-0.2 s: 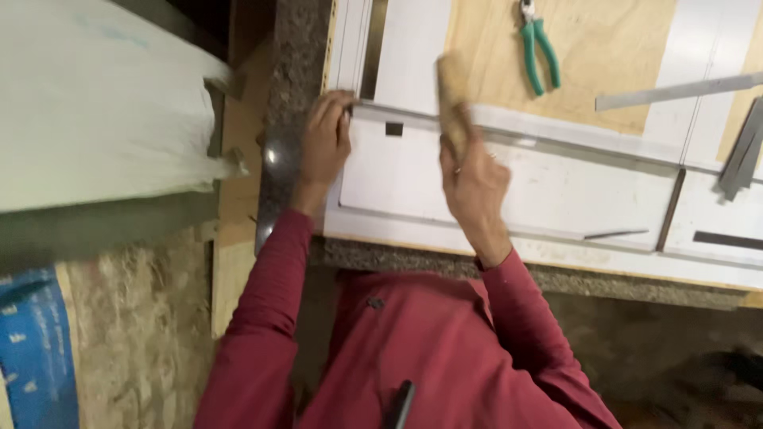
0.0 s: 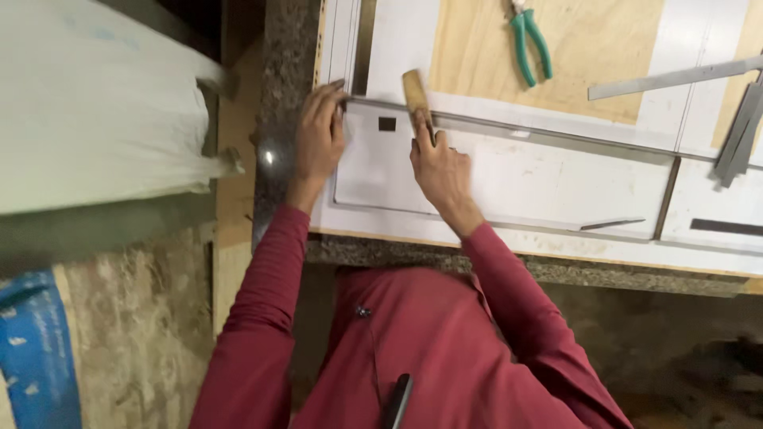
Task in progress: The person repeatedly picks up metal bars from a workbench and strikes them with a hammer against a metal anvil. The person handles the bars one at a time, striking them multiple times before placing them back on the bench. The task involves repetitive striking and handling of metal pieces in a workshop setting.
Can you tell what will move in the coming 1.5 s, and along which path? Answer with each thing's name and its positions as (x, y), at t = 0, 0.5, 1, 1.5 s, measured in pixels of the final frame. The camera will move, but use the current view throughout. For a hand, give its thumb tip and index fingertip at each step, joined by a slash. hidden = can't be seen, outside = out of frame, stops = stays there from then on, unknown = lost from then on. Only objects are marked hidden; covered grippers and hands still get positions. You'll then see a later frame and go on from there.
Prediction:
wooden striking block: (418, 106) (459, 98) (595, 117) (644, 130)
left hand: (334, 107)/(344, 88) (329, 96)/(335, 66) (333, 99)/(341, 76) (360, 89)/(367, 72)
right hand: (419, 137)/(427, 103) (451, 138)/(476, 107) (571, 151)/(613, 128) (605, 162)/(657, 149)

